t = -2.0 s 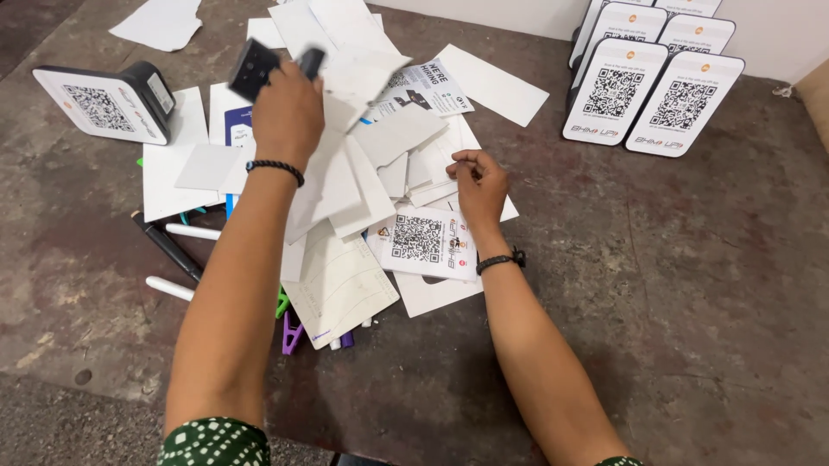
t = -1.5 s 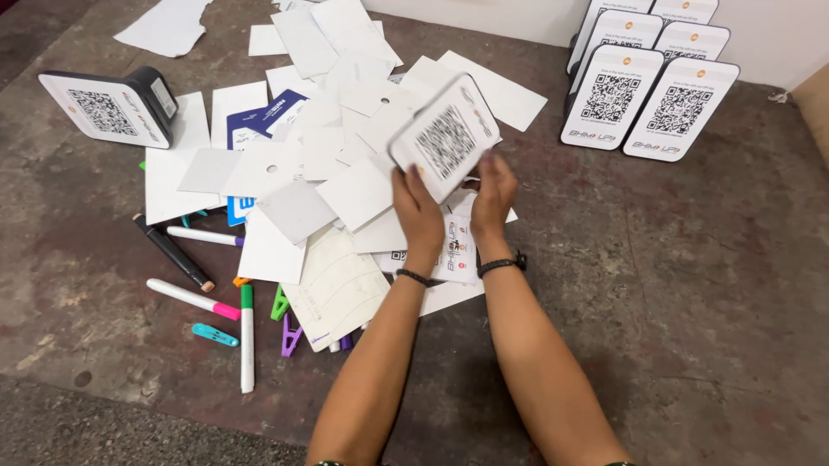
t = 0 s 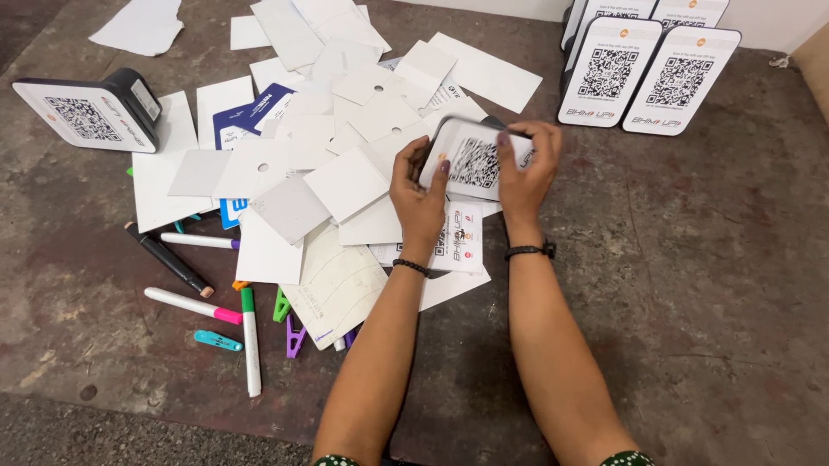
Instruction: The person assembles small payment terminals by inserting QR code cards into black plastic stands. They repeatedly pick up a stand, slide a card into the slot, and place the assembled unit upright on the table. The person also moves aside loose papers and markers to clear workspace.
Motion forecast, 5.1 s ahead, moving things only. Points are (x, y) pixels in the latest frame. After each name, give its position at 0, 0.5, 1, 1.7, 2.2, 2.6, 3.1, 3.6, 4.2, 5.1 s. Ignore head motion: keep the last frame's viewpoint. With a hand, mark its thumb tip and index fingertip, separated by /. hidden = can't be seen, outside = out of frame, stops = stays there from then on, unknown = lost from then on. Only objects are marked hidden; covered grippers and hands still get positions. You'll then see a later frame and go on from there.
black stand with white QR code face: (475, 160) (487, 145) (511, 154) (528, 147) (663, 140) (683, 128) (687, 129) (698, 127) (692, 126) (691, 129)
left hand: (446, 160)/(428, 137) (472, 173)/(453, 144) (475, 176)/(469, 149) (487, 185)/(479, 143) (509, 217)/(522, 196) (506, 219)/(522, 202) (510, 221)/(523, 202) (512, 226)/(524, 204) (512, 227)/(523, 204) (468, 187)/(477, 165)
right hand: (503, 133)/(511, 130) (510, 142)/(513, 138) (482, 195)/(541, 128) (491, 186)/(558, 123) (602, 160)/(695, 135) (625, 164)/(695, 136) (640, 174)/(708, 142) (643, 167)/(723, 137) (640, 175)/(711, 139) (476, 166)/(466, 160)

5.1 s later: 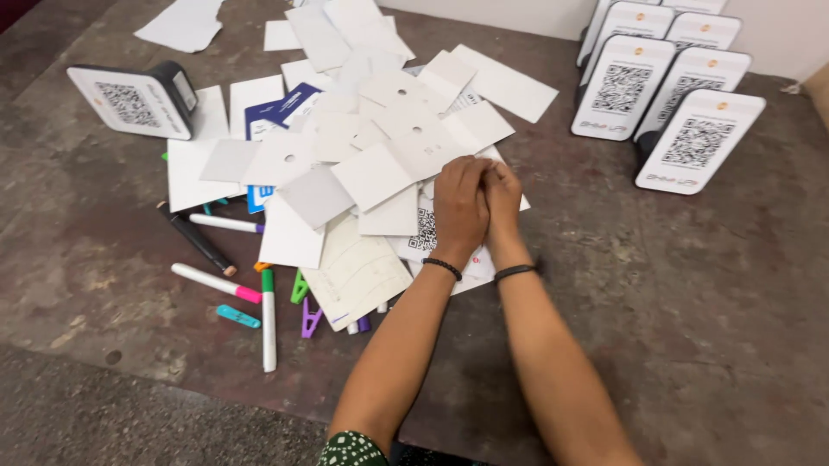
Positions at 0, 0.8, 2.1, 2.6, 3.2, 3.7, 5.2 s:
black stand with white QR code face: (131, 102) (115, 90) (333, 44) (545, 142) (560, 147) (545, 178) (589, 165)
left hand: (481, 184)/(490, 164) (201, 79)/(158, 60) (319, 62)/(300, 15) (521, 202)/(551, 174) (500, 207)/(496, 149) (504, 203)/(497, 166) (512, 231)/(532, 203)
right hand: (489, 167)/(480, 161) (461, 171)/(457, 166) (459, 174)/(459, 157) (562, 195)/(563, 159) (564, 196)/(567, 151) (535, 202)/(556, 169) (590, 178)/(626, 164)

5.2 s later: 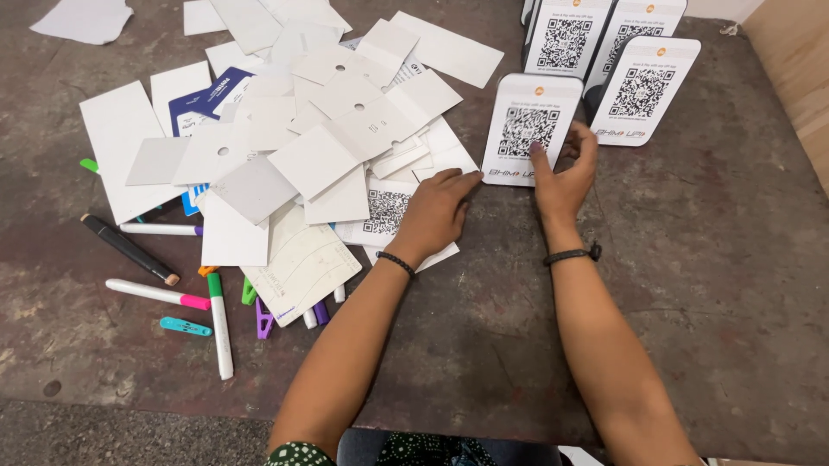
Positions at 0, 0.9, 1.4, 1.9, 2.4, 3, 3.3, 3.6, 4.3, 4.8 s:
black stand with white QR code face: (530, 131) (562, 119) (562, 119) (566, 104) (574, 92) (567, 81) stops
left hand: (463, 205)/(479, 174) (460, 211)/(481, 191) (459, 212)/(483, 191) (520, 187)/(514, 141) (529, 180)/(511, 127) (529, 182)/(520, 134) (533, 180)/(520, 132) (533, 181)/(522, 132) (531, 180)/(522, 133) (532, 172)/(521, 125)
right hand: (534, 144)/(566, 126) (509, 155)/(588, 105) (518, 156)/(532, 165) (521, 152)/(536, 142) (538, 153)/(570, 127) (537, 156)/(564, 118) (568, 146)/(587, 125) (573, 153)/(609, 127) stops

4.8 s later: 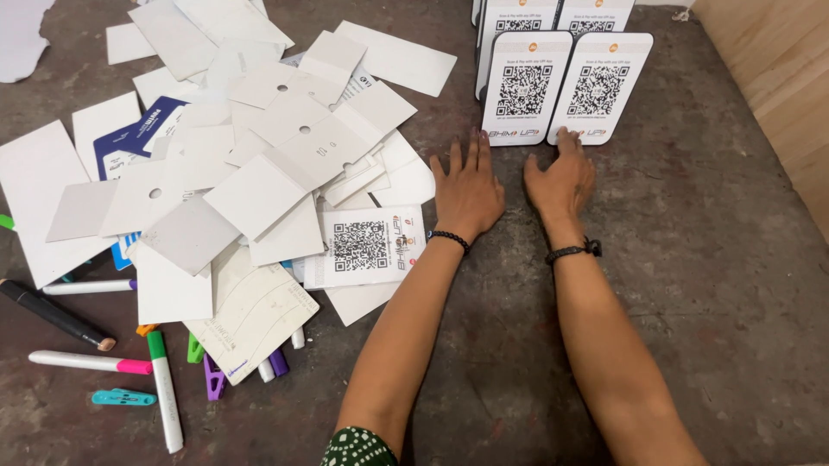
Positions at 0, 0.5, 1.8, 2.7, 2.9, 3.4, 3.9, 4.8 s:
black stand with white QR code face: (598, 89) (598, 89) (598, 89) (598, 89) (598, 89) (605, 92) (612, 93) (628, 96)
black stand with white QR code face: (525, 89) (525, 89) (525, 89) (525, 89) (525, 89) (527, 92) (536, 93) (556, 94)
flat QR code card: (363, 246) (363, 246) (244, 233) (261, 227) (319, 213) stops
pile of loose white papers: (212, 170) (212, 170) (132, 154) (134, 150) (149, 152) stops
left hand: (495, 182)/(479, 135) (499, 187)/(479, 136) (312, 157)/(297, 136) (325, 161)/(308, 141) (424, 130)/(394, 93) (531, 95)/(495, 53) (537, 98)/(503, 58) (556, 100)/(521, 55)
right hand: (532, 157)/(567, 126) (530, 162)/(567, 129) (536, 160)/(556, 139) (537, 152)/(549, 133) (542, 150)/(553, 134) (543, 153)/(596, 113) (551, 151)/(606, 113) (568, 149)/(603, 124)

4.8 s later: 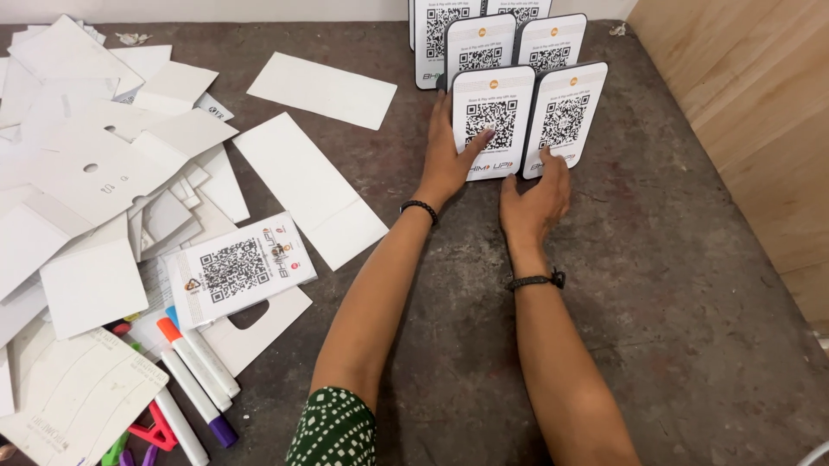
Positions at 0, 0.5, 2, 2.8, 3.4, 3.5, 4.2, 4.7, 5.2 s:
black stand with white QR code face: (565, 120) (568, 121) (564, 115) (564, 115) (573, 120) (573, 122) (566, 127) (552, 139) (552, 139)
black stand with white QR code face: (491, 123) (492, 126) (492, 126) (492, 126) (498, 127) (498, 129) (492, 135) (484, 142) (484, 142)
flat QR code card: (238, 271) (238, 271) (238, 271) (238, 271) (238, 271) (238, 271) (238, 271) (215, 268) (289, 257)
left hand: (492, 130)/(453, 85) (395, 61)/(385, 57) (402, 8)/(407, 12) (421, 59)/(412, 41) (467, 173)/(457, 148) (466, 172)/(455, 154) (472, 181)/(448, 161) (326, 254)/(283, 208) (355, 284)/(342, 246)
right hand: (511, 177)/(543, 151) (521, 174)/(546, 156) (512, 172)/(543, 149) (512, 173)/(544, 149) (516, 176)/(544, 153) (516, 178)/(545, 155) (516, 178)/(539, 159) (513, 174)/(532, 158) (401, 216)/(399, 207)

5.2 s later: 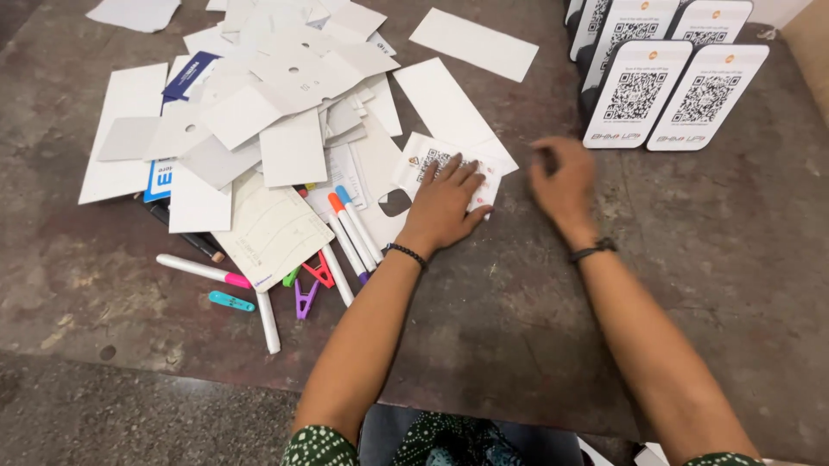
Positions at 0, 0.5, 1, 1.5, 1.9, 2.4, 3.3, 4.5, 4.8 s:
flat QR code card: (440, 172) (392, 170) stops
long white paper strip: (453, 116) (453, 116) (453, 116) (453, 116) (453, 116) (446, 120) (455, 128) (439, 147) (435, 151)
left hand: (485, 209)/(476, 176) (441, 190)/(438, 161) (450, 190)/(452, 164) (449, 195)/(450, 166) (451, 191)/(452, 167) (450, 190)/(454, 165) (476, 193)/(459, 139) (492, 201)/(480, 147) (465, 188)/(471, 149)
right hand: (537, 156)/(537, 147) (474, 177)/(489, 153) (464, 187)/(485, 151) (461, 193)/(478, 153) (461, 189)/(475, 157) (463, 182)/(477, 165) (542, 135)/(553, 124) (522, 141)/(525, 133) (526, 142)/(528, 132)

